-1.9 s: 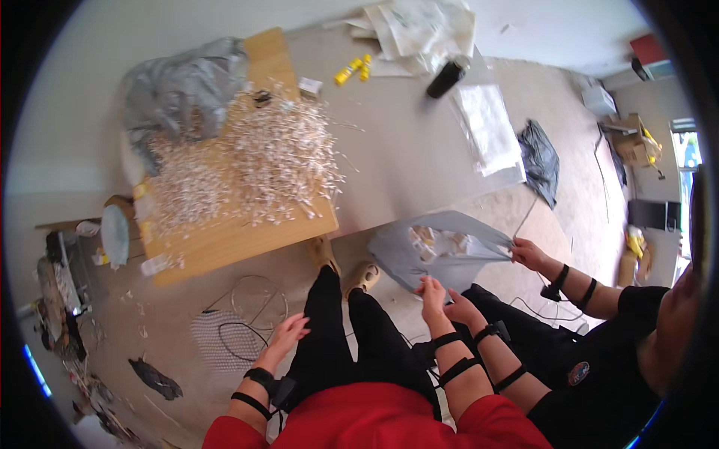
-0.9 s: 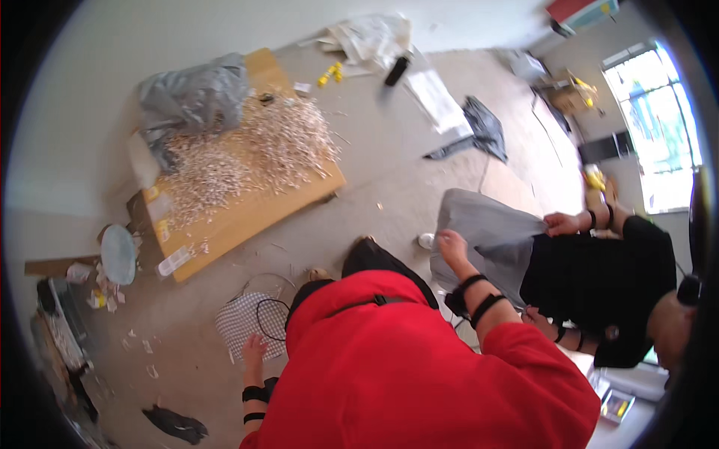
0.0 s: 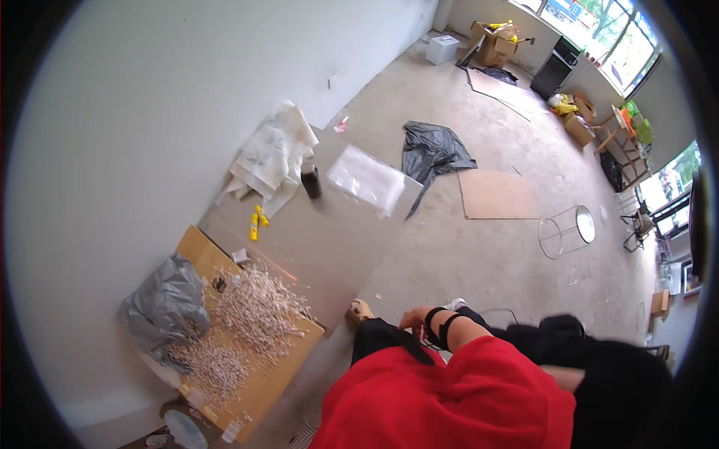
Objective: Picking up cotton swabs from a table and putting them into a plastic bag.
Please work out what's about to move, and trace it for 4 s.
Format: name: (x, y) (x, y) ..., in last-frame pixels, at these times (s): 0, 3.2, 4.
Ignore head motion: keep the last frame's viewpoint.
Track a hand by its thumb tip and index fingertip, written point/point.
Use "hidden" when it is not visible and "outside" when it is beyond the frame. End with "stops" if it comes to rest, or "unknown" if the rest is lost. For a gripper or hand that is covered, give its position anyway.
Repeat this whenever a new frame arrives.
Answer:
left hand: (296, 394)/(300, 389) (465, 314)/(470, 305) (461, 290)/(462, 290)
right hand: (400, 331)/(406, 334) (514, 394)/(511, 390) (418, 418)/(410, 415)

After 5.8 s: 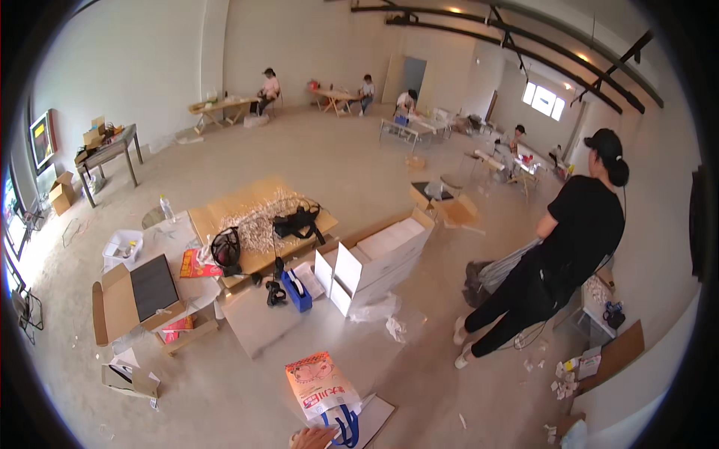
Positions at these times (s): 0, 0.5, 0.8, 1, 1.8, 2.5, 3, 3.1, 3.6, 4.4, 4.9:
orange and white tote bag with blue handles: (322, 392) (317, 385) (319, 381) (315, 363) (303, 364) (301, 381) stops
thin translucent plastic bag: (375, 309) (375, 309) (375, 309) (375, 309) (353, 324) (372, 350) (348, 359) (334, 347) (325, 344) (377, 360) (394, 418)
crumpled white tissue: hidden hidden hidden hidden hidden hidden (402, 378) (402, 377) (363, 339) stops
left hand: (328, 444)/(331, 437) (313, 419)/(304, 418) (306, 409)/(298, 405) (298, 350)/(296, 351) (318, 390)/(321, 389) (336, 358)/(343, 356) (306, 343)/(318, 343) (303, 332)/(315, 331) (280, 343)/(292, 340) (341, 387)/(317, 374) (349, 410)/(344, 404)
right hand: outside (336, 420)/(335, 415) (346, 414)/(347, 407) (358, 380)/(358, 375) (345, 365)/(343, 356) (387, 393)/(388, 385) (406, 377)/(401, 380) (406, 377)/(402, 378) (374, 356)/(376, 360) (433, 358)/(420, 359) (452, 409)/(448, 404)

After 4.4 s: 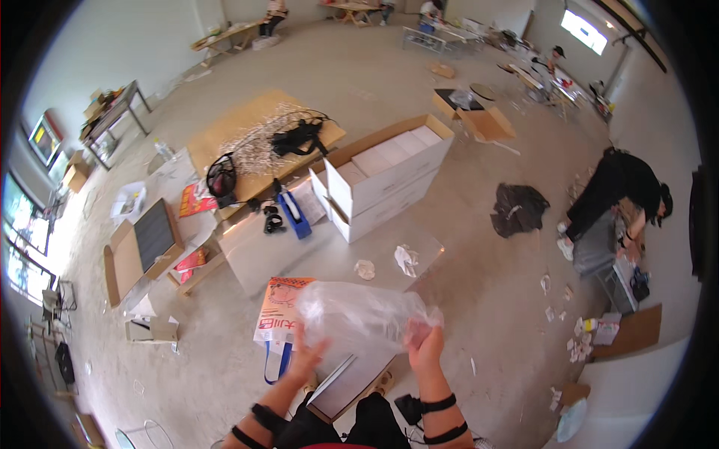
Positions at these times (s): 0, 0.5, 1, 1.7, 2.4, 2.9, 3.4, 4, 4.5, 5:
thin translucent plastic bag: (362, 318) (382, 383) hidden hidden hidden outside hidden hidden outside outside
left hand: (325, 341)/(304, 322) (338, 364)/(334, 356) (335, 446)/(340, 442) outside outside outside outside outside outside outside
right hand: (438, 317)/(422, 315) (453, 378)/(450, 370) outside/(424, 437) outside outside outside unknown

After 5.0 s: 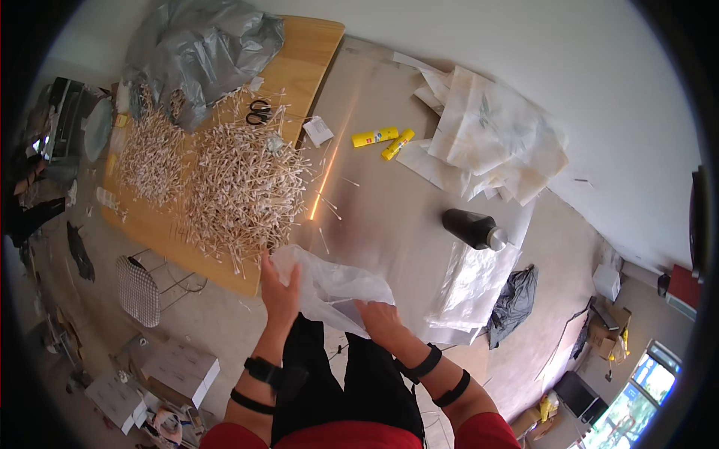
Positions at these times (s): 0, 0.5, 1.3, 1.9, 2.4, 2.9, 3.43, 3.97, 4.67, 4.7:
thin translucent plastic bag: (334, 291) (352, 287) (352, 282) (352, 282) (352, 282) (352, 282) (352, 282) (352, 282) (350, 288) (344, 287)
bunch of cotton swabs: hidden hidden (259, 207) (242, 193) (243, 176) (241, 180) (235, 177) (198, 178) (198, 206) (202, 208)
left hand: (281, 257)/(285, 264) (316, 310)/(319, 289) (271, 247)/(219, 225) (251, 228)/(219, 177) (249, 217)/(229, 176) (244, 213)/(229, 187) (226, 214)/(218, 177) (198, 203)/(183, 184) (181, 223)/(170, 209) (186, 227)/(176, 214)
right hand: (370, 319)/(363, 309) (386, 273)/(381, 241) (274, 204)/(311, 163) (244, 185)/(268, 148) (239, 197)/(247, 165) (237, 211)/(247, 178) (234, 191)/(264, 167) (263, 195)/(284, 179) (382, 260)/(392, 239) (382, 254)/(390, 238)

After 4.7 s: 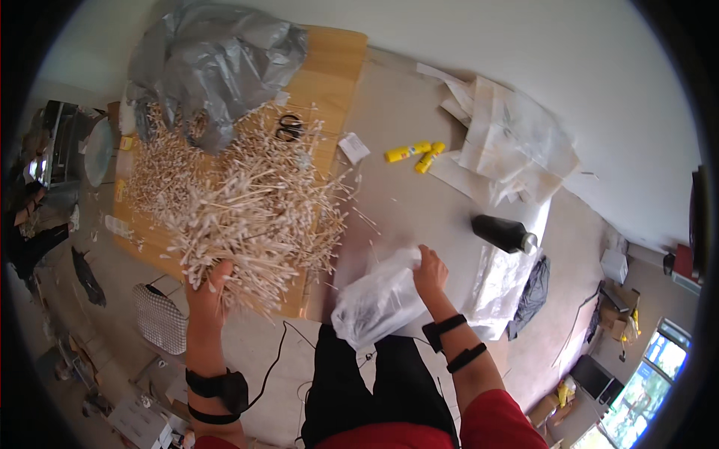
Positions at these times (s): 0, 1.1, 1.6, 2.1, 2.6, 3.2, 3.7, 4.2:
thin translucent plastic bag: (379, 299) (379, 273) (375, 266) (379, 270) (370, 281) (373, 275) stops
bunch of cotton swabs: (238, 239) (384, 276) (359, 279) (365, 270) (367, 284) (349, 275) (349, 275) hidden
bunch of cotton swabs: hidden hidden hidden hidden hidden (265, 192) (271, 178) (273, 177)
left hand: (225, 262)/(207, 247) (377, 272)/(384, 254) (361, 274)/(351, 259) (329, 276)/(326, 274) (311, 301)/(297, 291) (276, 220)/(227, 176) (277, 190)/(256, 173) (287, 224)/(257, 168)
right hand: (414, 264)/(420, 248) (403, 258)/(410, 264) (432, 266)/(434, 247) (433, 261)/(438, 248) (451, 243)/(459, 228) (299, 210)/(334, 218) (288, 197)/(308, 191) (304, 187)/(297, 194)

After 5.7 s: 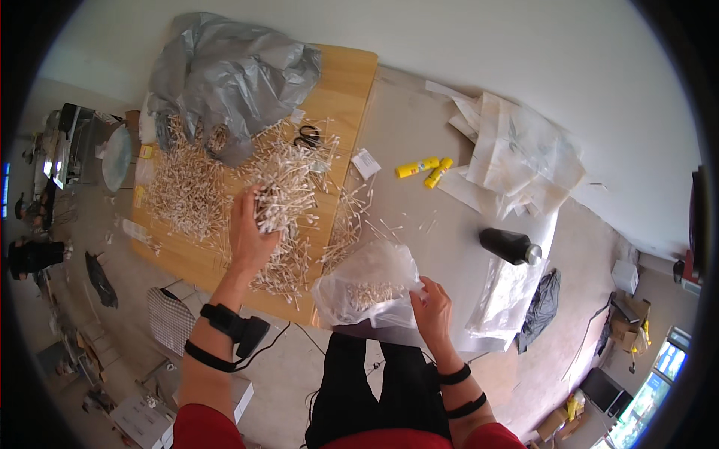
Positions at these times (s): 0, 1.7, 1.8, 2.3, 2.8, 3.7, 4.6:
thin translucent plastic bag: (368, 286) (409, 274) (409, 274) (438, 264) (438, 262) (425, 268) (437, 269)
bunch of cotton swabs: (284, 191) (381, 273) (389, 271) (415, 258) (422, 256) (417, 268) (425, 269)
left hand: (278, 226)/(260, 186) (386, 303)/(386, 263) (398, 297)/(395, 262) (412, 273)/(406, 252) (428, 264)/(420, 235) (385, 279)/(376, 271) (391, 277)/(385, 277)
right hand: (407, 298)/(421, 279) (422, 278)/(422, 257) (422, 285)/(421, 261) (442, 294)/(450, 281) (472, 269)/(467, 255) (481, 267)/(475, 254) (492, 267)/(489, 253)

